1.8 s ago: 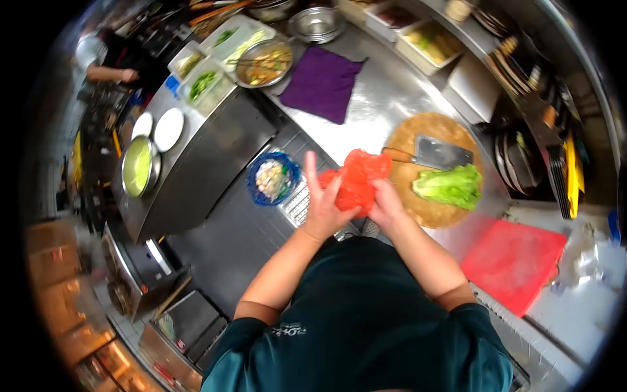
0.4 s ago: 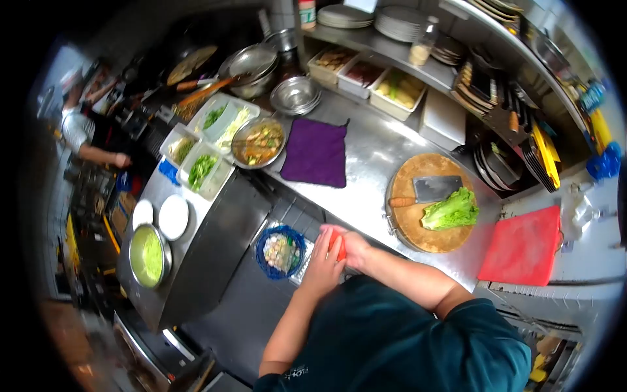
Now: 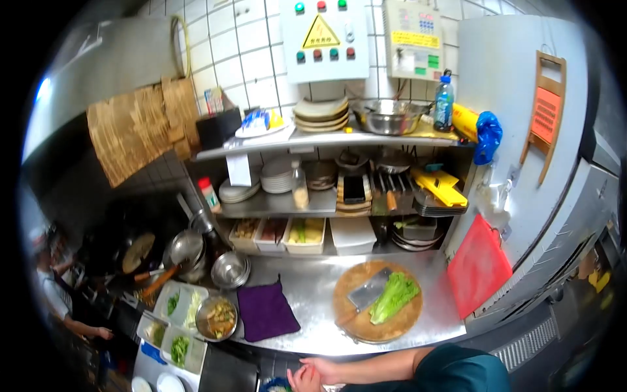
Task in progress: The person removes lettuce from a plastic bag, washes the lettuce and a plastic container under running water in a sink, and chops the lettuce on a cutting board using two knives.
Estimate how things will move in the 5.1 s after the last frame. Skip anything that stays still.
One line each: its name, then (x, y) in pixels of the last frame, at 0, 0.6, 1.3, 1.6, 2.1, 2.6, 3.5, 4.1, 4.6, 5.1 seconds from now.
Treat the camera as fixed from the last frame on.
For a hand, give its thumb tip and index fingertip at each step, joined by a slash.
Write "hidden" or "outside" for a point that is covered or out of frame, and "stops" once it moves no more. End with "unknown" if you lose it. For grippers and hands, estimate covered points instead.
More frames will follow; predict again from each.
red plastic bag: (305, 370) (308, 376) (312, 383) outside outside outside outside outside outside hidden
head of green lettuce: (394, 297) (394, 297) (394, 297) (394, 297) (394, 297) (395, 298) (352, 298) outside hidden hidden
cleaver with wooden handle: (366, 292) (366, 292) (366, 292) (366, 292) (366, 292) (369, 292) outside hidden hidden hidden
left hand: (321, 379)/(317, 368) (327, 377)/(319, 369) (300, 391)/(286, 384) outside (324, 358)/(312, 347) (355, 320)/(353, 315) outside unknown
right hand: (300, 359)/(299, 369) (306, 356)/(306, 368) (291, 370)/(289, 381) (320, 369)/(314, 355) (392, 304)/(374, 296) (396, 304)/(388, 298) (375, 296)/(350, 275) unknown

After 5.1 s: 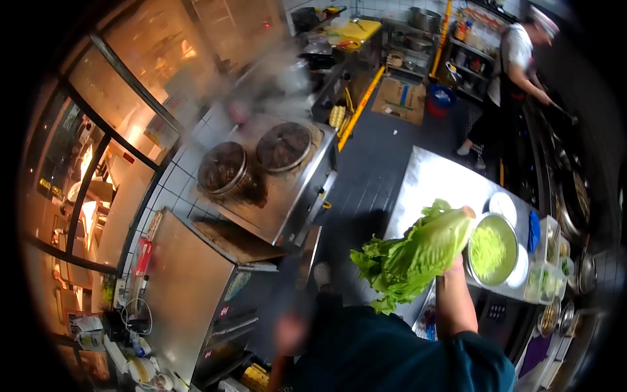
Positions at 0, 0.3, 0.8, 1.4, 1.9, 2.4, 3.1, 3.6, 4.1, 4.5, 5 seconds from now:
head of green lettuce: (413, 255) (393, 197) (412, 123) (440, 82) (442, 45) (422, 20) (403, 9) (381, 2) outside outside (395, 4)
cleaver with wooden handle: (308, 259) (307, 197) (350, 116) (381, 51) (377, 22) (353, 21) (337, 29) (336, 34) stops
left hand: (300, 317)/(300, 315) (282, 243)/(283, 244) (331, 138)/(331, 135) (385, 59)/(383, 59) (384, 28)/(383, 29) (371, 25)/(368, 26) (355, 27)/(354, 28) (349, 30)/(349, 31) (350, 30)/(346, 31) (360, 19)/(355, 17) (347, 19)/(341, 17)
right hand: (441, 259)/(431, 217) (413, 188)/(406, 156) (422, 109)/(424, 96) (446, 67)/(450, 69) (443, 33)/(447, 35) (423, 10)/(421, 11) (407, 1)/(401, 1) outside outside outside outside

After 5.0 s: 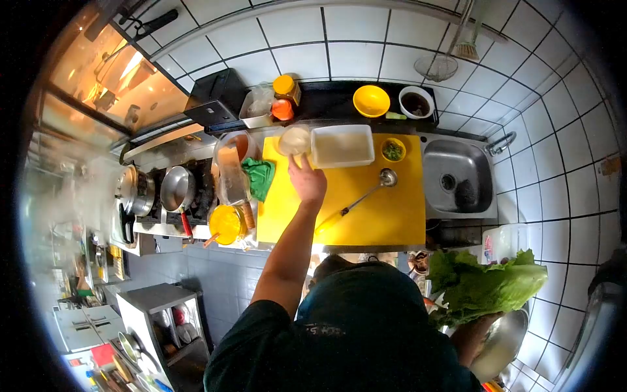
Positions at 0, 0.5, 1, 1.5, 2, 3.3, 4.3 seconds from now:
head of green lettuce: (485, 284) (470, 284) (460, 296) (468, 304) (470, 300) (484, 273) (432, 233)
round clear plastic tub: (296, 141) (294, 142) (271, 142) stops
small white rectangular container: (342, 146) (342, 146) (342, 146) (326, 142) (315, 139) stops
small yellow bowl of chopped scallions: (393, 150) (393, 150) (393, 150) (393, 150) (393, 150) (320, 173) (279, 178)
left hand: (314, 170)/(302, 154) (290, 158)/(284, 156) (294, 160)/(286, 152) (307, 158)/(307, 156) (356, 185)/(351, 180) (330, 183)/(315, 163) (305, 244)/(304, 224)
right hand: (522, 291)/(520, 264) (512, 293)/(510, 260) (500, 310)/(502, 275) (501, 321)/(504, 286) (506, 316)/(507, 284) (516, 283)/(508, 262) (466, 232)/(451, 215)

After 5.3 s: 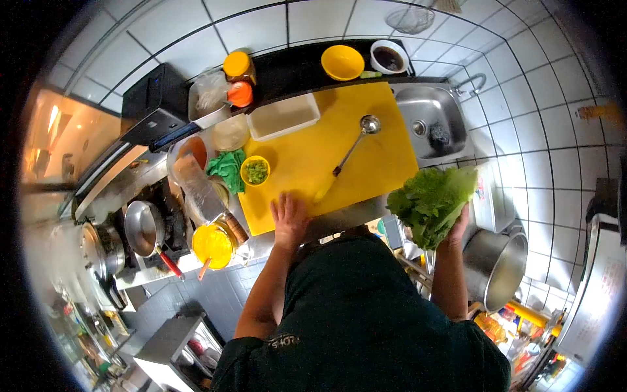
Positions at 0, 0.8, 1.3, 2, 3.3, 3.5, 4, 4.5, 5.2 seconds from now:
head of green lettuce: (433, 203) (453, 152) (421, 125) (416, 118) (418, 114) (422, 117) (423, 129) (413, 118) (433, 92)
left hand: (307, 220)/(300, 201) (406, 154)/(397, 147) (434, 106)/(435, 109) (442, 105)/(433, 104) (433, 107)/(435, 112) (438, 109)/(437, 113) (442, 118)/(432, 117) (446, 115)/(434, 107) (475, 113)/(461, 95)
right hand: (467, 200)/(448, 186) (462, 150)/(474, 138) (459, 112)/(467, 103) (453, 113)/(456, 109) (445, 104)/(443, 105) (454, 111)/(448, 111) (465, 101)/(460, 98) (453, 126)/(441, 126) (471, 108)/(471, 105)

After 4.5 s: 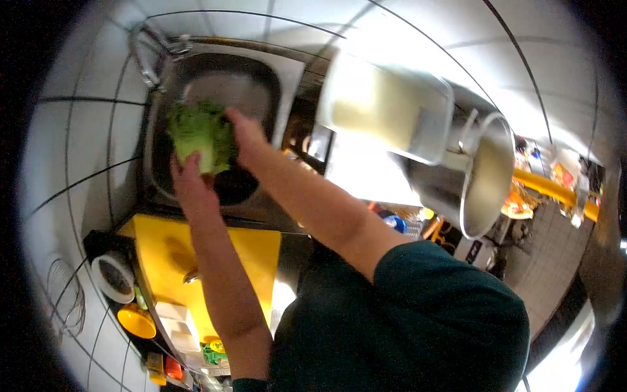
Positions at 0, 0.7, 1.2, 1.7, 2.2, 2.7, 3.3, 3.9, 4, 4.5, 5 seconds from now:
head of green lettuce: (202, 137) (155, 149) (226, 169) (192, 303) (204, 314) stops
large translucent plastic container: (386, 106) (386, 106) (386, 106) (386, 106) (390, 99) (298, 137) (181, 179) (170, 176) (170, 175) (158, 166) (165, 171)
steel wool scrubber: (233, 184) (233, 184) (233, 184) (233, 184) (233, 184) (233, 184) (233, 184) (233, 184) (233, 195) (233, 162) (236, 116)
left hand: (195, 152)/(181, 149) (181, 203)/(145, 187) (216, 197)/(210, 185) (223, 344)/(198, 347) (245, 339)/(217, 348) (255, 302)/(207, 294) (164, 232)/(140, 233) (158, 207)/(122, 223) (162, 203)/(121, 219) (185, 189)/(120, 203) (220, 214)/(149, 216)
right hand: (228, 107)/(225, 116) (171, 196)/(171, 144) (212, 192)/(216, 190) (209, 320)/(202, 304) (403, 133)/(392, 129) (351, 175)/(347, 175) (231, 176)/(232, 180) (231, 176)/(230, 169) (225, 180)/(219, 165) (240, 181)/(230, 168) (243, 126)/(238, 113)

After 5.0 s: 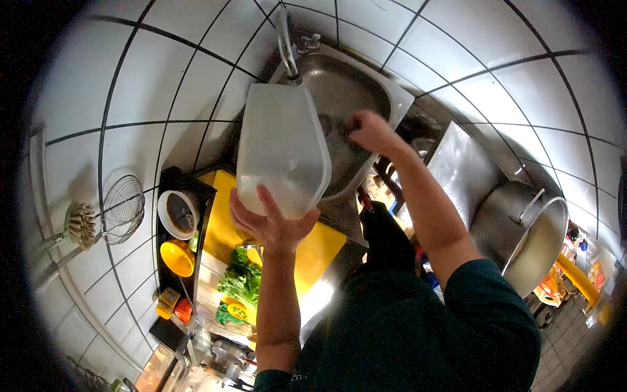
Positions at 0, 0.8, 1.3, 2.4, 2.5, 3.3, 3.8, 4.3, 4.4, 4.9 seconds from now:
large translucent plastic container: (281, 150) (313, 128) (314, 129) (314, 124) (310, 124) (311, 136) (287, 145) (251, 147) (256, 150) (316, 122)
steel wool scrubber: (351, 127) (298, 116) (312, 124) (297, 155) (303, 163) (301, 140) (309, 121) (316, 121) (313, 120) (281, 130)
left hand: (315, 203)/(259, 181) (278, 151)/(260, 146) (277, 154)/(262, 142) (286, 138)/(257, 125) (283, 139)/(255, 126) (275, 163)/(258, 150) (295, 166)/(244, 149) (298, 192)/(231, 188) (283, 188)/(219, 186) (283, 158)/(276, 147)
right hand: (351, 136)/(349, 123) (303, 113)/(308, 108) (306, 133)/(311, 119) (283, 149)/(279, 145) (292, 167)/(285, 164) (292, 141)/(291, 130) (313, 106)/(305, 109) (329, 110)/(321, 114) (324, 106)/(318, 112) (292, 126)/(289, 117)

